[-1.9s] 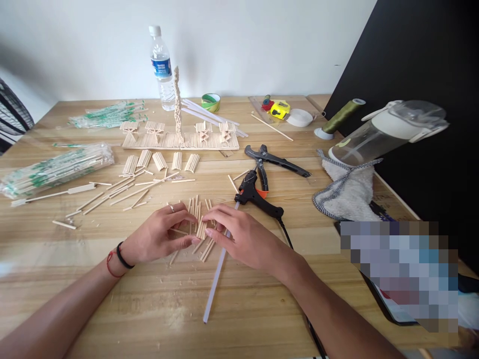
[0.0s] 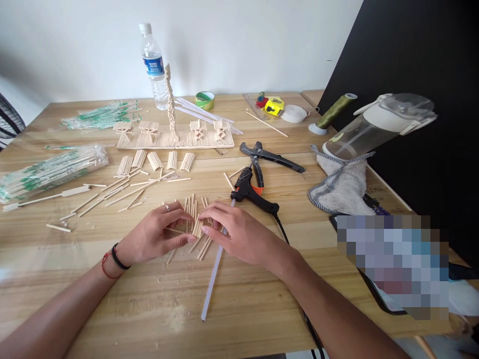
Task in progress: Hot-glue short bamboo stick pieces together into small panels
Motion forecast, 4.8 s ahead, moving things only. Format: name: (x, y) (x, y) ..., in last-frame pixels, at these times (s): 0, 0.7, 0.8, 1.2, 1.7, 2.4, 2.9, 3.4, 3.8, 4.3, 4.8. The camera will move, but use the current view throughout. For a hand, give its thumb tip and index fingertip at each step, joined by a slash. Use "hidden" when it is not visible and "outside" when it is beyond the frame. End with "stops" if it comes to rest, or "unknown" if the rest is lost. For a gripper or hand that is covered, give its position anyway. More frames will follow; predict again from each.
left hand: (196, 237)/(194, 226) (196, 238)/(194, 226) (196, 237)/(194, 226) (196, 237)/(194, 226) (196, 237)/(194, 226) (195, 238)/(194, 209) stops
right hand: (204, 227)/(197, 224) (204, 227)/(198, 225) (204, 227)/(198, 224) (203, 227)/(198, 224) (202, 227)/(198, 224) (211, 214)/(202, 214) (208, 221)/(196, 213) (197, 243)/(189, 213) stops

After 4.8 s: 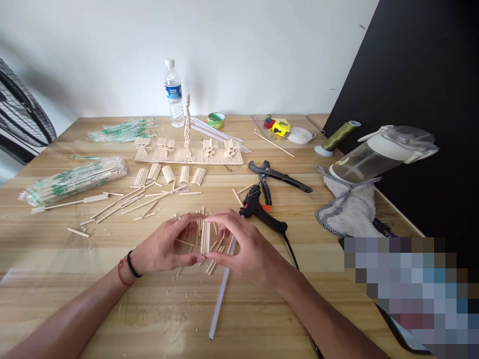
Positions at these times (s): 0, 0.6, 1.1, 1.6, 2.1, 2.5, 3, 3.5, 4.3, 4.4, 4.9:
small bamboo stick panel: (205, 237) (195, 227) (184, 214) (184, 212) (185, 219) (186, 216) (190, 217) stops
black hot glue gun: (255, 207) (255, 207) (254, 209) (257, 214) (238, 221) (239, 228) (238, 235) stops
left hand: (204, 256)/(206, 220) (195, 246)/(197, 216) (187, 236)/(190, 200) (186, 233)/(187, 199) (184, 238)/(189, 212) (185, 231)/(192, 209) (189, 234)/(194, 207) stops
right hand: (208, 252)/(203, 223) (256, 195)/(252, 190) (260, 221)/(256, 208) (260, 225)/(259, 210) (219, 222)/(224, 228) (229, 229)/(230, 243) (229, 237)/(232, 255) (229, 237)/(235, 256) (229, 237)/(238, 255) stops

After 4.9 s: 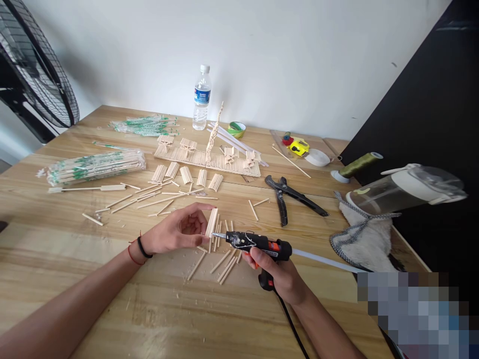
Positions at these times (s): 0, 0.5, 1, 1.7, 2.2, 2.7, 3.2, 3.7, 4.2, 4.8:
black hot glue gun: (260, 246) (260, 244) (261, 242) (264, 240) (266, 237) (274, 226) (263, 223) (250, 221) stops
left hand: (209, 242)/(217, 212) (209, 244)/(218, 212) (209, 247)/(219, 213) (211, 249)/(221, 216) (210, 251)/(222, 217) (211, 252)/(222, 218) (211, 245)/(214, 216) (208, 240)/(206, 217) (204, 249)/(211, 223) (208, 249)/(213, 219)
right hand: (251, 246)/(253, 266) (251, 244)/(256, 264) (253, 242)/(257, 262) (256, 237)/(261, 258) (258, 234)/(261, 256) (260, 222)/(256, 239) (248, 229)/(261, 225) (261, 222)/(263, 215) (147, 192)/(156, 190) (141, 196)/(152, 182)

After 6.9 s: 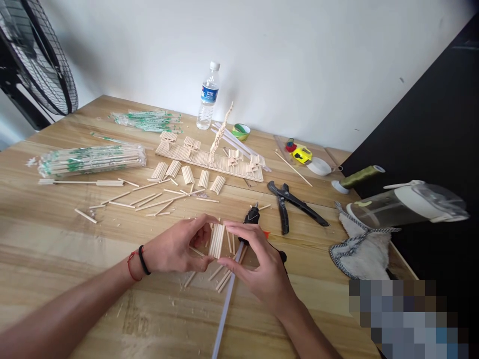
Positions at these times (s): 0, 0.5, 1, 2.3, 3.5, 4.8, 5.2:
small bamboo stick panel: (216, 240) (216, 240) (216, 240) (216, 241) (215, 236) (221, 324) (218, 313)
black cutting pliers: (289, 198) (289, 198) (289, 198) (289, 198) (302, 198) (266, 299) (257, 287)
left hand: (210, 260)/(222, 228) (212, 260)/(222, 227) (215, 260)/(222, 227) (215, 262)/(223, 227) (212, 260)/(221, 222) outside/(234, 298) outside/(226, 289)
right hand: (221, 255)/(225, 227) (221, 254)/(226, 227) (221, 253)/(226, 229) (221, 255)/(227, 230) (288, 202)/(292, 197) (268, 290)/(256, 277) (268, 285)/(264, 288)

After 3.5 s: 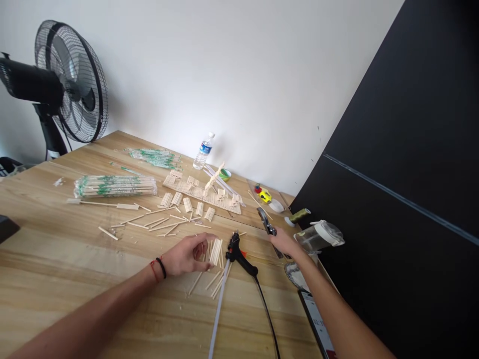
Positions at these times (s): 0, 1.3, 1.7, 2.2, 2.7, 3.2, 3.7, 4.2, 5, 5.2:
small bamboo stick panel: (216, 251) (227, 303) (224, 299) (218, 312) (219, 305) (218, 303) (221, 286) (219, 264) (212, 250) (210, 250)
black cutting pliers: (269, 228) (251, 291) (244, 287) (241, 298) (238, 292) (235, 285) (249, 275) (266, 239) (267, 245) (267, 245)
left hand: (215, 269)/(219, 242) (221, 335)/(233, 289) (213, 327)/(227, 286) (222, 317)/(220, 313) (226, 312)/(215, 304) (224, 308)/(217, 307) (224, 295)/(215, 298) (224, 271)/(208, 271) (218, 253)/(206, 256) (218, 253)/(206, 255)
right hand: (261, 231)/(263, 228) (252, 288)/(244, 278) (251, 287)/(249, 287) (251, 286)/(247, 289) (250, 287)/(244, 287) (242, 276)/(242, 285) (248, 262)/(254, 276) (263, 240)/(268, 245) (215, 260)/(220, 234) (207, 265)/(212, 236)

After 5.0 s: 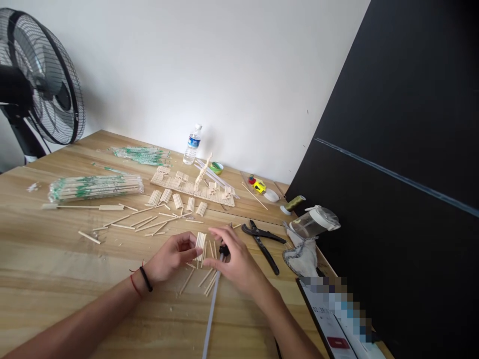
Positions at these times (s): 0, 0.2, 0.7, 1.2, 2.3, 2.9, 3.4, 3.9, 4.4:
small bamboo stick panel: (201, 246) (199, 246) (203, 249) (209, 249) (210, 245) (212, 243) (212, 262) (206, 255) (204, 249)
left hand: (206, 249)/(196, 253) (206, 248)/(195, 252) (208, 253)/(200, 256) (210, 252)/(205, 259) (208, 255)/(198, 267) (207, 253)/(205, 261) (199, 252)/(205, 249) (199, 255)/(208, 250) (205, 257)/(207, 263)
right hand: (206, 256)/(209, 229) (198, 262)/(200, 231) (199, 264)/(206, 238) (205, 263)/(213, 239) (209, 259)/(214, 230) (210, 253)/(209, 244) (216, 252)/(212, 252) (215, 254)/(213, 254) (214, 253)/(211, 257)

